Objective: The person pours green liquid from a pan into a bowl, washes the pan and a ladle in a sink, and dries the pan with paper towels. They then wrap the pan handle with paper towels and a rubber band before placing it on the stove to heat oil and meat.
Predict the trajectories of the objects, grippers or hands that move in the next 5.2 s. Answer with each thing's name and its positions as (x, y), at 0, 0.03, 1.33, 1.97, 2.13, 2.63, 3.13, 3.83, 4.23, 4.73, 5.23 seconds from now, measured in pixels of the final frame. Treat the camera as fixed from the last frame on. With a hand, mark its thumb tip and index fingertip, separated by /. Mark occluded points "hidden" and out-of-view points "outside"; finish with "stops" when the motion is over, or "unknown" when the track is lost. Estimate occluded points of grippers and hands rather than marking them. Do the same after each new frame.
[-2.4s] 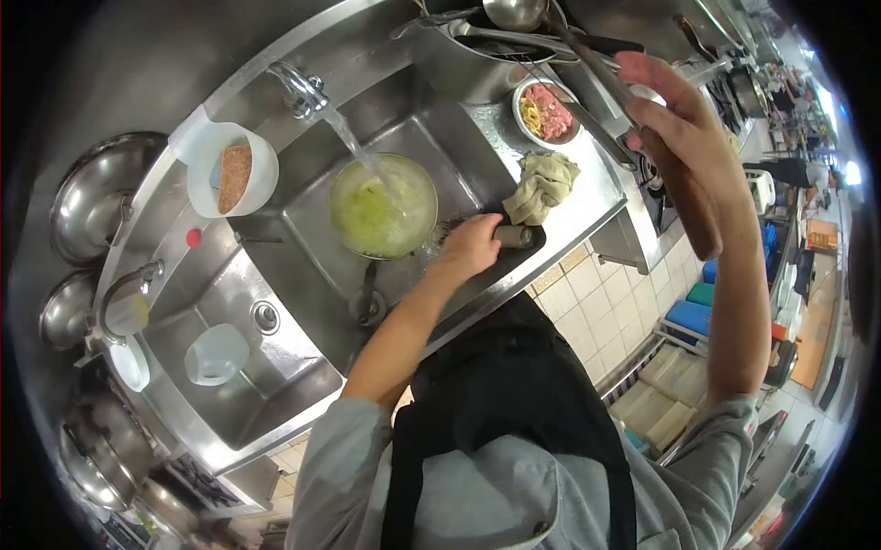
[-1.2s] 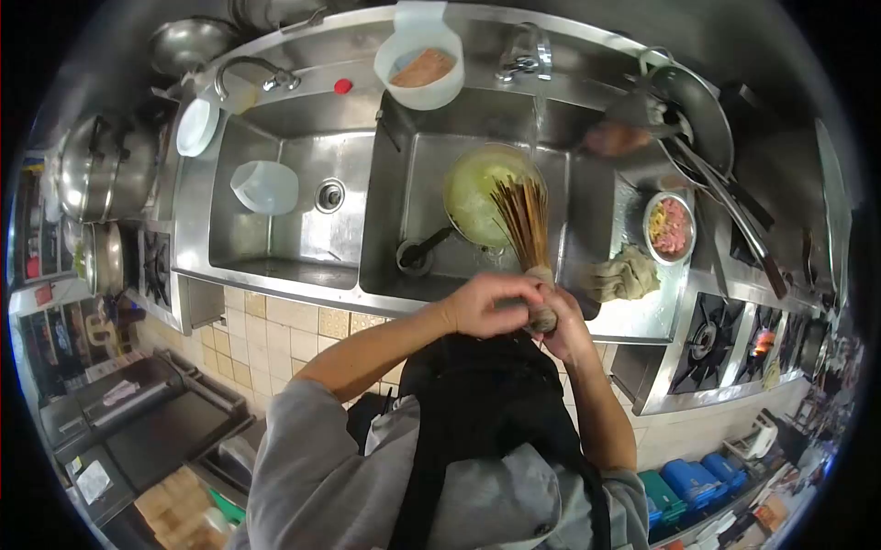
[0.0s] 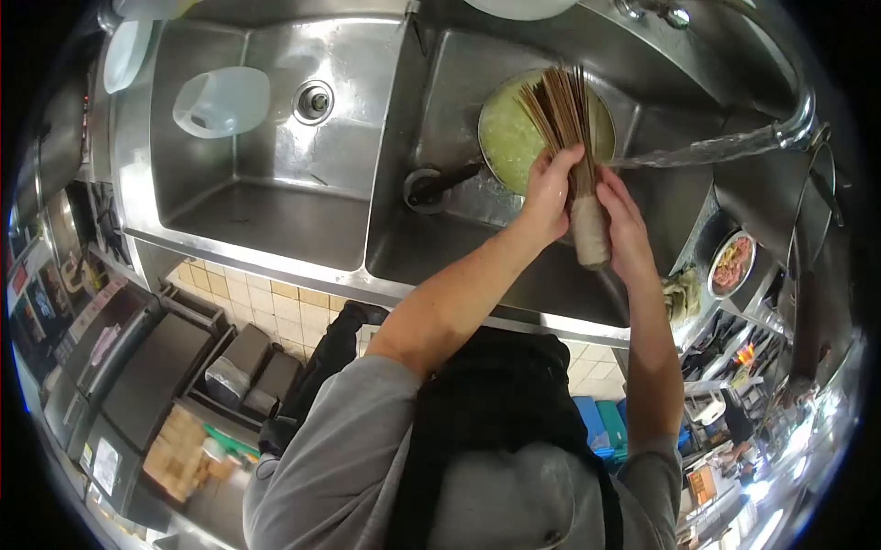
metal wok pan with black handle: (530, 137) (530, 137) (520, 158) stops
bamboo wok brush: (575, 165) (576, 160) (524, 157) (523, 161) (535, 212) (521, 162) (509, 208) (526, 147) (556, 198) (506, 190) (511, 159)
left hand: (572, 146)/(583, 147) (571, 142)/(586, 143) (450, 214)/(430, 228) (449, 209)/(430, 221) (447, 214)/(428, 225) (449, 221)/(431, 232) (448, 215)/(428, 225) (449, 214)/(427, 224) stops
right hand: (603, 188)/(596, 171) (603, 181)/(595, 164) (542, 212)/(547, 172) (536, 224)/(538, 185) (559, 263)/(560, 222) (533, 218)/(542, 180) (527, 264)/(531, 220) (525, 193)/(547, 169) (570, 245)/(579, 205) (516, 248)/(526, 198) (518, 215)/(530, 180)

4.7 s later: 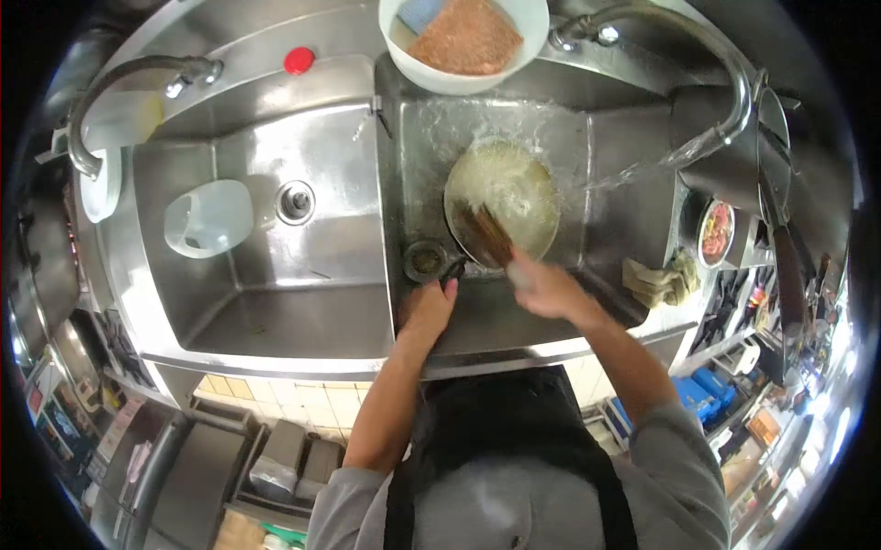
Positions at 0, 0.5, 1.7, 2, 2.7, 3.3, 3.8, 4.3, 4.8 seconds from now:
bamboo wok brush: (498, 243) (498, 216) (548, 252) (497, 245) (604, 276) (583, 277) (594, 278) stops
brown scouring pad: (465, 36) (465, 36) (465, 36) (465, 36) (465, 36) (465, 36) (465, 36) (465, 36) (479, 52)
left hand: (458, 279)/(441, 292) (455, 278)/(438, 289) (456, 281)/(438, 293) (456, 283)/(437, 296) (461, 318)/(454, 315) (469, 296)/(453, 294) (453, 279)/(430, 276) (453, 281)/(432, 277) unknown
right hand: (523, 293)/(518, 246) (518, 266)/(517, 229) (573, 296)/(573, 251) (539, 299)/(531, 250) (644, 331)/(640, 283) (616, 311)/(609, 282) (633, 286)/(630, 275) (505, 22)/(492, 15) (474, 29)/(440, 25)

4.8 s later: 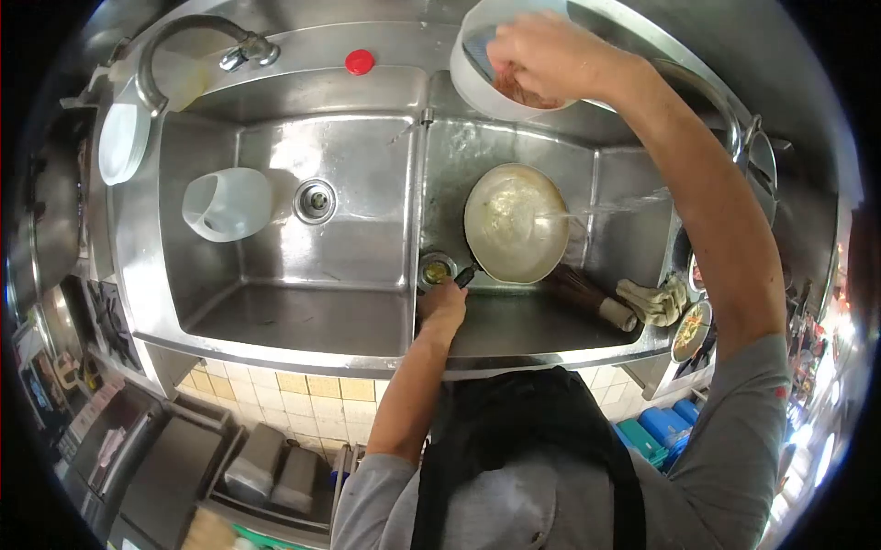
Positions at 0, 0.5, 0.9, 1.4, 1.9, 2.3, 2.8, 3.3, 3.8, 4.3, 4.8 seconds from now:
brown scouring pad: (527, 85) (592, 179) (489, 252) (489, 216) (478, 239) (525, 211) (526, 242) (506, 277) (494, 268) (508, 219) (515, 192)
right hand: (531, 65)/(502, 57) (616, 188)/(625, 169) (495, 254)/(493, 249) (487, 205)/(487, 203) (470, 217)/(469, 216) (531, 195)/(532, 195) (527, 246)/(531, 246) (491, 259)/(481, 253) (477, 254)/(473, 251) (507, 196)/(510, 193) (513, 185)/(510, 176)

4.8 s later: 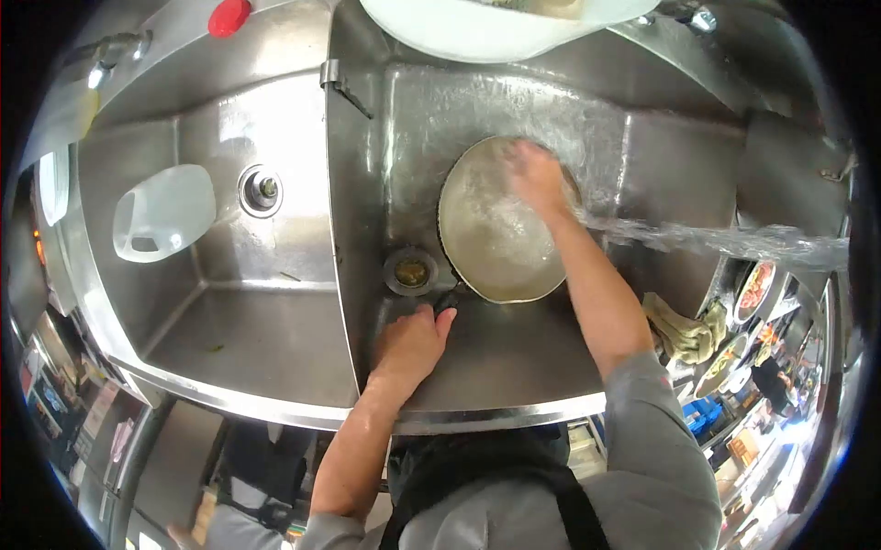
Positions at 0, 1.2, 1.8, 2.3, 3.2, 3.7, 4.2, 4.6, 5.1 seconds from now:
metal wok pan with black handle: (508, 220) (504, 217) (524, 235) (555, 313) (534, 284) (599, 307) (644, 276) (558, 276) (494, 308)
brown scouring pad: (516, 168) (490, 226) (484, 262) (502, 206) (505, 329) (683, 13) outside stops
left hand: (448, 310)/(424, 325) (444, 306)/(420, 321) (491, 353)/(481, 359) (493, 476)/(483, 470) (385, 463)/(361, 447) (484, 450)/(477, 439) (516, 403)/(511, 392) (389, 428)/(374, 411) (345, 450)/(340, 436)
right hand: (512, 160)/(509, 146) (481, 213)/(478, 211) (469, 238)/(470, 232) (515, 221)/(516, 207) (549, 387)/(543, 372) unknown

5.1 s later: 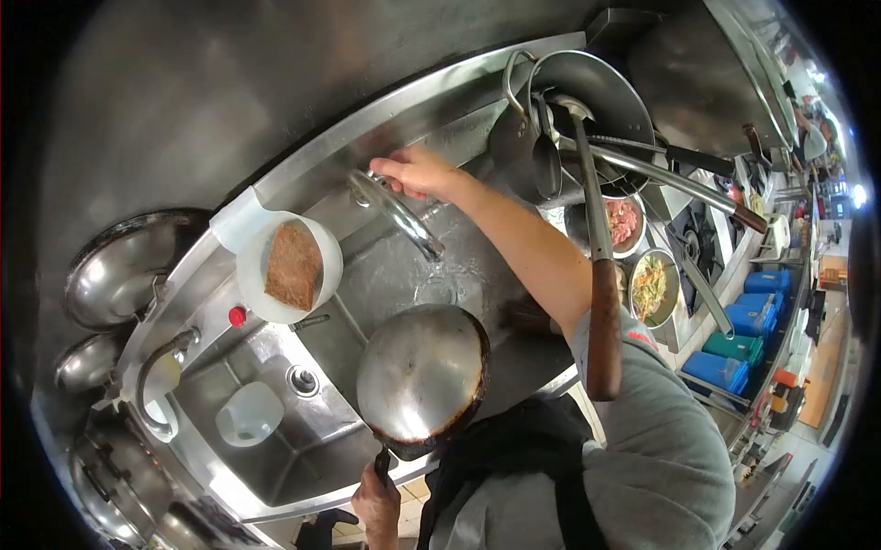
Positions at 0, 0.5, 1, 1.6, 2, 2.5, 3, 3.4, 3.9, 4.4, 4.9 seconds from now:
metal wok pan with black handle: (421, 375) (405, 377) (398, 371) (467, 467) (651, 461) (774, 317) (786, 327) (784, 285) (771, 269) (779, 267) (782, 271)
steel ladle with wooden handle: (596, 227) (596, 227) (671, 318) (813, 303) (757, 354) (762, 392) (821, 324) (842, 258) (814, 173) (815, 162) (840, 186)
left hand: (384, 476)/(374, 466) (359, 478)/(349, 469) (367, 474)/(350, 469) (511, 533)/(500, 529) (607, 533)/(599, 537) (710, 452)/(708, 453) (753, 409)/(746, 406) (760, 375)/(753, 367) (756, 361)/(747, 357) (765, 358)/(757, 355) (768, 358)/(760, 354)
right hand: (372, 169)/(383, 177) (596, 251)/(534, 259) (664, 366)/(650, 332) (746, 421)/(760, 376) (732, 419)/(732, 402) (737, 422)/(737, 413) (812, 361)/(812, 334) (845, 287)/(840, 264) (819, 190)/(817, 192) (828, 163)/(825, 167) unknown

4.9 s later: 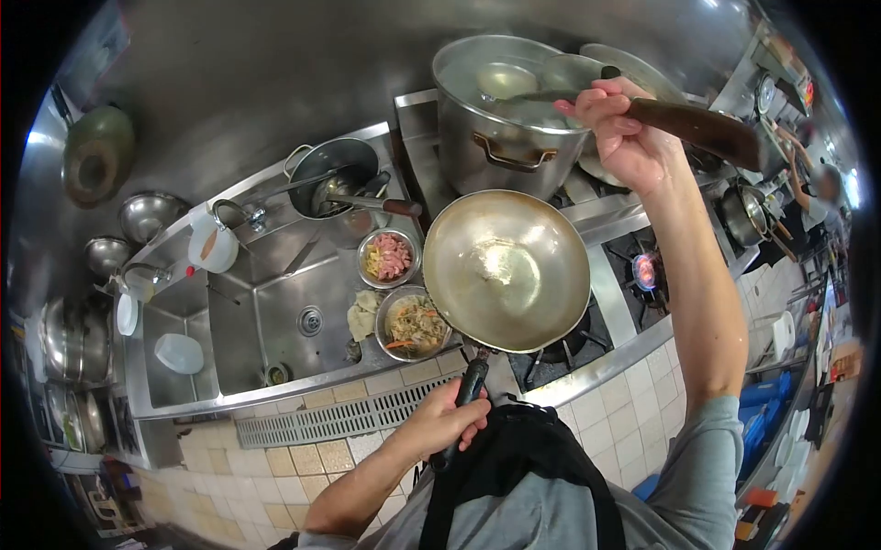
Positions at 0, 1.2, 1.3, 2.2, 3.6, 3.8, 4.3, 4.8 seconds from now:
metal wok pan with black handle: (505, 272) (529, 294) (529, 291) (491, 273) (537, 283) (531, 281) (510, 273) (498, 267)
steel ladle with wooden handle: (585, 99) (619, 357) (626, 345) (549, 144) (628, 344) (640, 310) (577, 147) (581, 128)
left hand: (491, 406)/(485, 399) (519, 421)/(513, 415) (514, 419)/(508, 413) (473, 400)/(470, 394) (513, 409)/(508, 403) (508, 407)/(504, 402) (490, 397)/(487, 393) (481, 394)/(477, 388)
right hand: (605, 81)/(562, 96) (642, 429)/(638, 384) (653, 428)/(652, 378) (548, 145)/(553, 154) (656, 399)/(638, 363) (660, 395)/(659, 345) (578, 158)/(574, 154) (584, 117)/(569, 121)

